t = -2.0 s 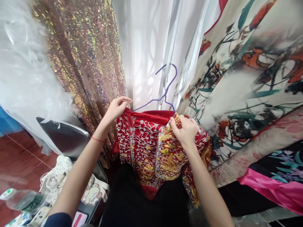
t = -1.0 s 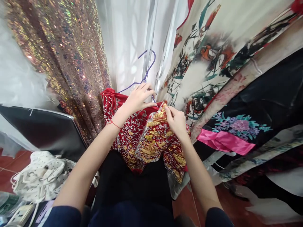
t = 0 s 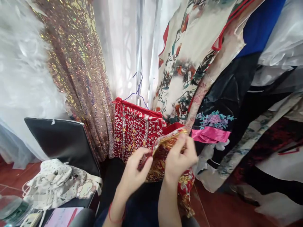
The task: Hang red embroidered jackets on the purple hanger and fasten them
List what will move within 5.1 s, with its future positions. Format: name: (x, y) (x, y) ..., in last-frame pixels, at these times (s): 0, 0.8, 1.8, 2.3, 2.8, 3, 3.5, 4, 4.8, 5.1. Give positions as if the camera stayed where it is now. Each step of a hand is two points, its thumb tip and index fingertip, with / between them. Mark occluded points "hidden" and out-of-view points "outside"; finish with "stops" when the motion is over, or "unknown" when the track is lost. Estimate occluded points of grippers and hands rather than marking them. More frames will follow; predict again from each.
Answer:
red jacket with gold embroidery: (168, 154) (146, 166) (125, 173) (134, 144) (129, 163) (133, 155) (122, 137) (54, 125) (63, 133) (59, 128)
red embroidered skirt with waist ties: (135, 131) (135, 131) (135, 131) (135, 131) (135, 131) (135, 131) (135, 131) (135, 131) (135, 131) (130, 125)
left hand: (149, 153)/(151, 146) (144, 176)/(141, 154) (106, 133)/(111, 131) unknown
right hand: (183, 137)/(174, 144) (137, 157)/(135, 158) (142, 149)/(144, 149) (144, 133)/(143, 122) (131, 135)/(128, 123) (138, 121)/(139, 114) (122, 121)/(122, 114) (66, 128)/(43, 121) (90, 149)/(79, 144) (126, 139)/(124, 138)

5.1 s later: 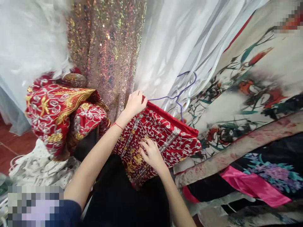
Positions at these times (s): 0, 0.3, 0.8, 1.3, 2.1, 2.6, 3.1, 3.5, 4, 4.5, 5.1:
red embroidered skirt with waist ties: (156, 139) (160, 138) (164, 140) (162, 142) (165, 141) (165, 141) (164, 138) (164, 139) (166, 140) (163, 139) (161, 138)
left hand: (144, 97)/(143, 94) (138, 103)/(139, 106) (141, 117)/(142, 116) (142, 118)/(142, 114) (137, 127)/(142, 116) (132, 127)/(142, 116) (141, 123)/(146, 118) (148, 129)/(144, 123) (148, 118)/(143, 122) (150, 120)/(145, 125) (149, 112)/(144, 117)
right hand: (141, 149)/(137, 145) (150, 143)/(147, 142) (153, 137)/(147, 143) (183, 155)/(180, 165) (150, 134)/(149, 133) (160, 144)/(160, 156) (150, 135)/(149, 135) (145, 128)/(144, 128) (143, 124)/(140, 131) (142, 128)/(137, 134) (131, 146)/(130, 152)

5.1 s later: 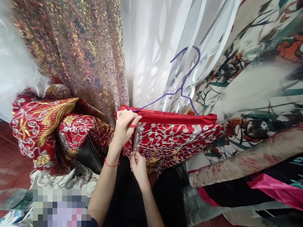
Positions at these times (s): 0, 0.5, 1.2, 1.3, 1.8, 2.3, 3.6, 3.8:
red embroidered skirt with waist ties: (166, 137) (161, 141) (164, 153) (166, 154) (169, 168) outside outside (148, 216)
left hand: (139, 117)/(135, 124) (133, 113)/(133, 116) (125, 117)/(128, 114) (127, 119)/(129, 116) (139, 129)/(138, 123) unknown
right hand: (132, 153)/(131, 159) (188, 126)/(195, 122) (208, 153)/(208, 155) (211, 157)/(211, 159) (214, 184)/(219, 190) (239, 212)/outside outside/(200, 152) (156, 179)/(165, 155)

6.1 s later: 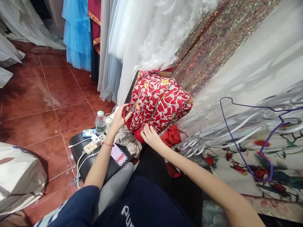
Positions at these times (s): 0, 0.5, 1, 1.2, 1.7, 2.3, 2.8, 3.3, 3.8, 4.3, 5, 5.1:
red embroidered skirt with waist ties: (156, 104) (167, 103) (203, 123) (226, 122) (232, 130) (218, 122) (211, 118) (218, 143) (225, 160) (235, 164) (241, 159) (243, 156)
purple wire hanger: (282, 115) (282, 115) (282, 115) (282, 115) (282, 115) (282, 115) (282, 115) (282, 115) (282, 115) (282, 115) (295, 106) (294, 106)
left hand: (132, 112)/(129, 105) (150, 95)/(149, 95) (201, 114)/(204, 107) (218, 131)/(217, 123) (258, 117)/(255, 101) (245, 102)/(231, 104) (249, 90)/(235, 96) (231, 101)/(221, 102) (220, 115)/(225, 106) (223, 125)/(219, 122) (224, 128)/(213, 124) (225, 129)/(215, 126)
right hand: (143, 134)/(142, 131) (163, 120)/(158, 118) (231, 114)/(225, 119) (250, 115)/(243, 119) (246, 125)/(241, 121) (208, 134)/(209, 127) (190, 143)/(195, 136) (227, 168)/(222, 168) (279, 189)/(273, 195) outside outside (299, 143)/outside

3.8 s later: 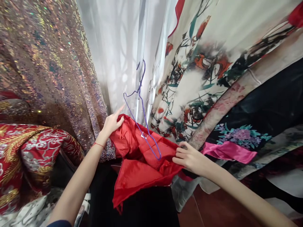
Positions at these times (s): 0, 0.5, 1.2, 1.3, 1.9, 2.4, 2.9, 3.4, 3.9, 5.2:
red embroidered skirt with waist ties: (142, 161) (146, 161) (146, 153) (145, 150) (139, 149) (138, 146) (131, 144) (133, 144) (141, 140) (135, 142)
purple wire hanger: (139, 93) (139, 93) (140, 91) (141, 92) (143, 93) (143, 93) (143, 93) (143, 93) (147, 92) (143, 94)
left hand: (122, 117)/(122, 107) (128, 126)/(128, 123) (126, 130)/(122, 129) (127, 132)/(124, 131) (118, 135)/(108, 126) (99, 120)/(98, 123) (65, 98)/(68, 106) (83, 110)/(82, 110) (112, 102)/(108, 102) (109, 115)/(109, 107)
right hand: (175, 156)/(177, 162) (181, 148)/(184, 154) (169, 127)/(177, 129) (156, 119)/(167, 120) (149, 111)/(151, 105) (153, 110)/(151, 100) (153, 111)/(151, 101) (156, 112)/(153, 104) (161, 112)/(159, 102) (120, 104)/(118, 106)

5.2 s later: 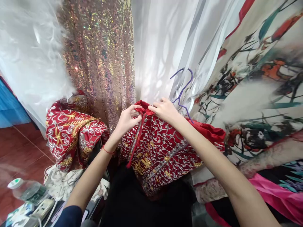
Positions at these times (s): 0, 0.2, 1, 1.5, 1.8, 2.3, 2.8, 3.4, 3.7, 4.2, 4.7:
red embroidered skirt with waist ties: (161, 148) (161, 148) (164, 150) (159, 149) (159, 149) (169, 145) (169, 145) (173, 143) (173, 144) (170, 142) (170, 141)
left hand: (142, 117)/(143, 109) (142, 115)/(141, 114) (143, 116)/(147, 106) (141, 121)/(136, 124) (141, 123)/(133, 127) (141, 124)/(133, 129) (140, 124)/(133, 130) (136, 155)/(134, 153) (138, 153)/(139, 155) (140, 153)/(142, 155) (139, 151)/(139, 154)
right hand: (153, 107)/(150, 109) (150, 110)/(151, 110) (152, 110)/(146, 109) (152, 104)/(150, 104) (146, 91)/(146, 90) (139, 150)/(140, 153) (141, 149)/(141, 151) (137, 150)/(136, 154) (136, 149)/(136, 154) (140, 132)/(138, 132) (142, 132)/(140, 132)

